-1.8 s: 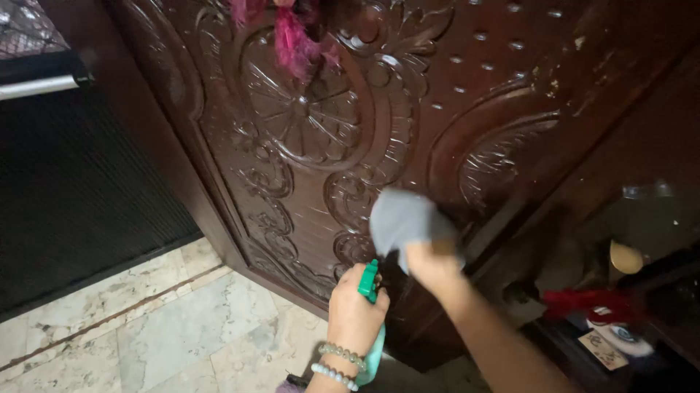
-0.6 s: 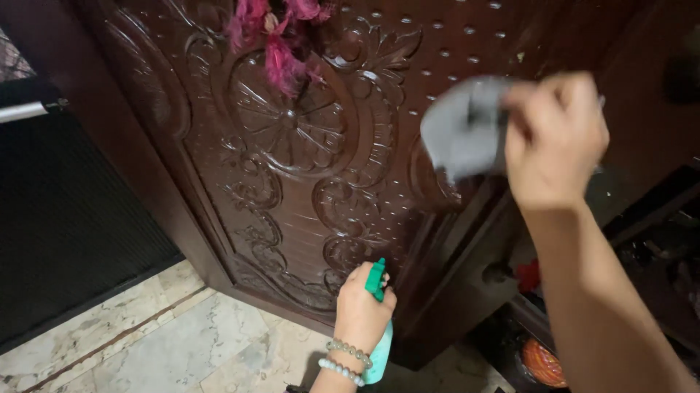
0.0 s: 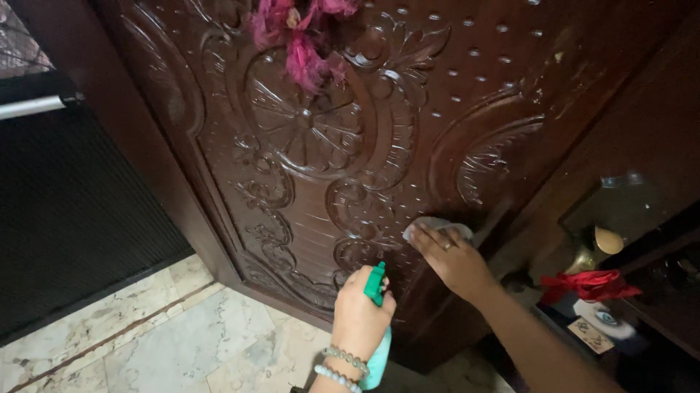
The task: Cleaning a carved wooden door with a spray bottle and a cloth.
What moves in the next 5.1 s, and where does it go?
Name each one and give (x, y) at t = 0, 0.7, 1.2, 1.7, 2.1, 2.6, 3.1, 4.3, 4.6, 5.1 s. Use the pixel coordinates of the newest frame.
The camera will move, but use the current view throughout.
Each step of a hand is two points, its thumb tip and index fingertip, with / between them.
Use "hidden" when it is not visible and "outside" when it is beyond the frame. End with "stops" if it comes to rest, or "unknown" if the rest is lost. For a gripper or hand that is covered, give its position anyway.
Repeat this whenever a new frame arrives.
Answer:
green spray bottle: (376, 319) (370, 310) (397, 230) (381, 235) (344, 259) (337, 231) (321, 225) (207, 175) (210, 160) (232, 164)
gray cleaning cloth: (437, 231) (413, 237) (472, 264) (442, 266) (420, 277) (379, 255) (357, 265) (346, 153) (290, 148) (347, 133)
left hand: (389, 293)/(382, 281) (381, 283)/(375, 273) (409, 226)/(395, 211) (393, 229)/(377, 210) (358, 234)/(340, 221) (353, 214)/(338, 191) (339, 205)/(332, 192) (223, 164)/(224, 145) (223, 149)/(227, 134) (243, 155)/(249, 140)
right hand: (433, 253)/(414, 228) (413, 254)/(397, 233) (483, 277)/(474, 239) (456, 276)/(446, 245) (436, 285)/(426, 248) (396, 261)/(399, 224) (367, 270)/(379, 242) (345, 154)/(367, 151) (288, 151)/(307, 141) (344, 134)/(365, 127)

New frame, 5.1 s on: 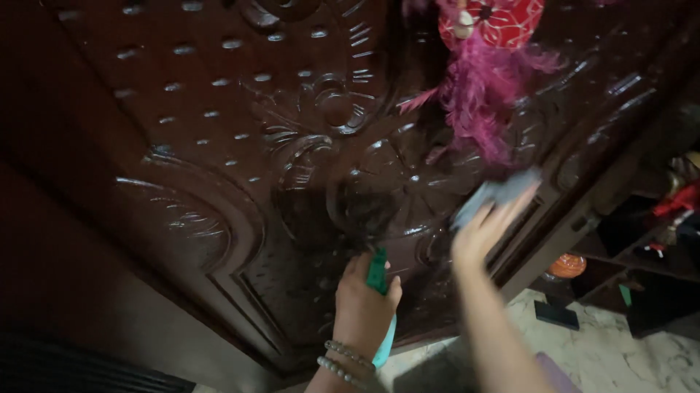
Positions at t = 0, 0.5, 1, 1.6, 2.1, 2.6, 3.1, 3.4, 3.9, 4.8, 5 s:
green spray bottle: (381, 300) (370, 306) (322, 292) (300, 285) (328, 289) (341, 283) (368, 285) (371, 291) (370, 295) (368, 302) (381, 301)
gray cleaning cloth: (497, 195) (545, 148) (379, 224) (408, 235) (397, 236) (451, 203) (465, 231) (478, 224) (447, 254) (419, 248) (425, 274)
left hand: (397, 281)/(376, 255) (386, 281)/(360, 255) (338, 269)/(323, 252) (318, 263)/(309, 247) (344, 264)/(337, 247) (353, 262)/(344, 239) (383, 267)/(376, 250) (384, 273)/(375, 252) (386, 279)/(371, 253) (381, 277)/(370, 257) (394, 291)/(372, 265)
right hand: (489, 198)/(531, 184) (515, 147)/(567, 112) (350, 242)/(368, 214) (404, 241)/(423, 211) (398, 239)/(434, 224) (449, 200)/(482, 185) (466, 229)/(473, 219) (493, 216)/(490, 213) (446, 251)/(454, 247) (401, 261)/(420, 237) (417, 285)/(428, 266)

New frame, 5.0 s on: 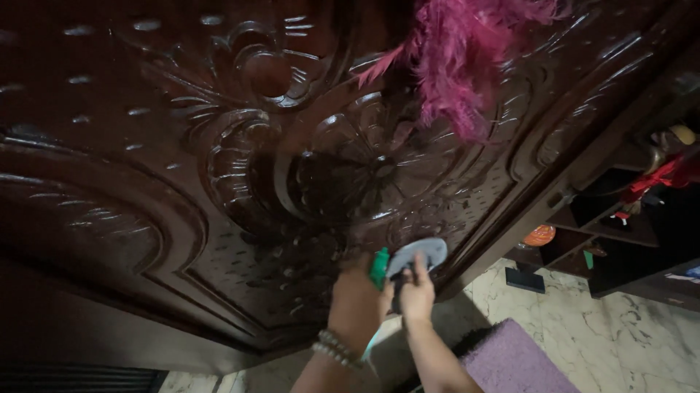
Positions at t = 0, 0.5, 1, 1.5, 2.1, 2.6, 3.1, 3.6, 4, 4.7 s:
green spray bottle: (376, 295) (383, 295) (397, 302) (382, 303) (432, 287) (436, 287) (450, 280) (412, 294) (378, 314) (377, 302)
gray cleaning cloth: (417, 258) (449, 259) (476, 275) (456, 269) (487, 264) (496, 268) (501, 266) (474, 240) (439, 245) (414, 259)
left hand: (390, 283)/(365, 258) (408, 288)/(387, 266) (417, 296)/(398, 268) (398, 294)/(371, 269) (454, 279)/(439, 256) (459, 279)/(444, 261) (471, 270)/(457, 252) (427, 295)/(394, 269) (391, 294)/(358, 266) (390, 301)/(362, 275)
right hand: (408, 270)/(419, 250) (446, 276)/(462, 257) (471, 291)/(489, 272) (451, 286)/(467, 267) (483, 279)/(499, 260) (493, 281)/(509, 262) (498, 278)/(512, 261) (465, 238)/(486, 226) (423, 246)/(450, 225) (415, 252)/(412, 241)

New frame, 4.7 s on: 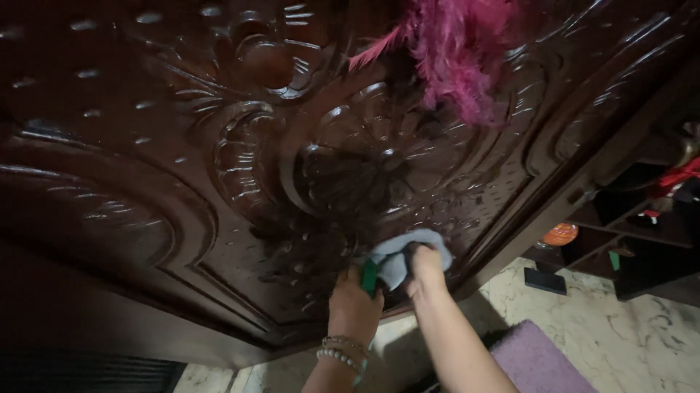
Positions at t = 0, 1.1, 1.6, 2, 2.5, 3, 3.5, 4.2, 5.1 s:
green spray bottle: (367, 295) (302, 314) (318, 300) (320, 291) (306, 299) (288, 309) (279, 297) (276, 292) (245, 326)
gray cleaning cloth: (410, 251) (310, 246) (366, 277) (374, 268) (356, 270) (326, 274) (321, 268) (322, 265) (321, 256)
left hand: (380, 294)/(353, 267) (311, 310)/(279, 282) (333, 297)/(312, 272) (337, 283)/(314, 258) (316, 298)/(298, 277) (300, 300)/(278, 283) (296, 282)/(266, 264) (294, 276)/(262, 257) (252, 312)/(221, 293)
right hand: (410, 243)/(408, 232) (332, 227)/(342, 214) (377, 276)/(383, 265) (392, 271)/(401, 257) (369, 269)/(379, 259) (337, 268)/(346, 258) (333, 268)/(344, 255) (332, 272)/(346, 257) (339, 268)/(328, 251)

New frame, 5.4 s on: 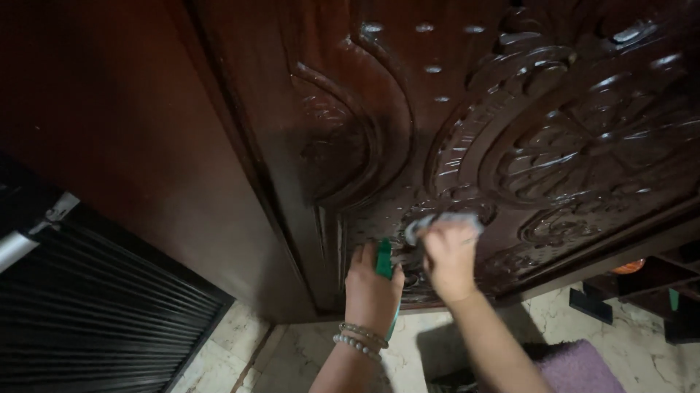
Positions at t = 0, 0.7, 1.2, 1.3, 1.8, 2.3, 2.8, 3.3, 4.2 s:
green spray bottle: (386, 279) (356, 281) (337, 284) (340, 283) (362, 267) (376, 255) (410, 250) (384, 266) (361, 282)
gray cleaning cloth: (444, 227) (404, 233) (388, 236) (395, 248) (406, 232) (430, 254) (460, 248) (429, 253) (417, 262)
left hand: (398, 268)/(367, 241) (367, 272)/(338, 248) (351, 274)/(329, 254) (353, 276)/(331, 251) (375, 257)/(354, 231) (393, 249)/(376, 226) (435, 247)/(413, 217) (397, 257)/(377, 243) (378, 278)/(361, 256)
right hand: (435, 247)/(429, 236) (386, 247)/(378, 234) (375, 244)/(374, 234) (374, 259)/(367, 245) (389, 256)/(371, 237) (446, 271)/(431, 238) (477, 265)/(467, 236) (448, 265)/(436, 239) (435, 268)/(425, 247)

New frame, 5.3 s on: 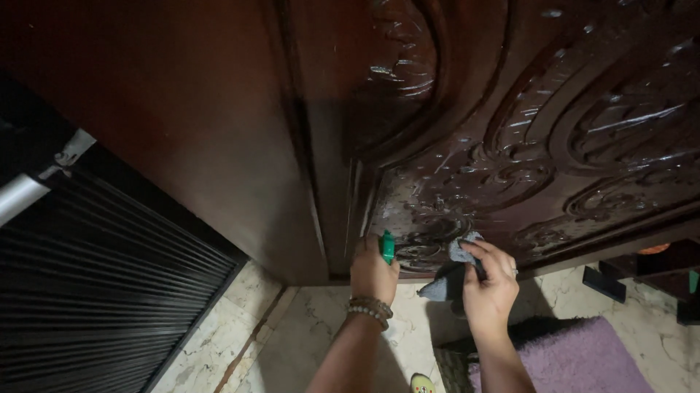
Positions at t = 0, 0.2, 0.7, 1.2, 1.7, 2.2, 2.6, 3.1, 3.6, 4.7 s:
green spray bottle: (384, 260) (392, 263) (406, 272) (412, 266) (357, 282) (333, 287) (335, 284) (344, 281) (369, 276) (414, 279)
gray cleaning cloth: (456, 261) (458, 261) (463, 262) (465, 264) (445, 205) (365, 245) (396, 180) (454, 162) (468, 206) (622, 193)
left hand: (393, 258)/(374, 237) (405, 263)/(384, 239) (424, 271)/(410, 241) (426, 271)/(406, 242) (371, 279)/(352, 259) (347, 284)/(320, 263) (347, 277)/(319, 254) (356, 277)/(332, 255) (378, 268)/(363, 248) (427, 264)/(409, 239)
right hand: (469, 265)/(467, 245) (473, 264)/(470, 245) (478, 266)/(474, 247) (482, 264)/(487, 248) (437, 206)/(458, 202) (369, 248)/(373, 238) (368, 206)/(364, 191) (420, 195)/(417, 185) (430, 218)/(455, 200) (619, 182)/(623, 172)

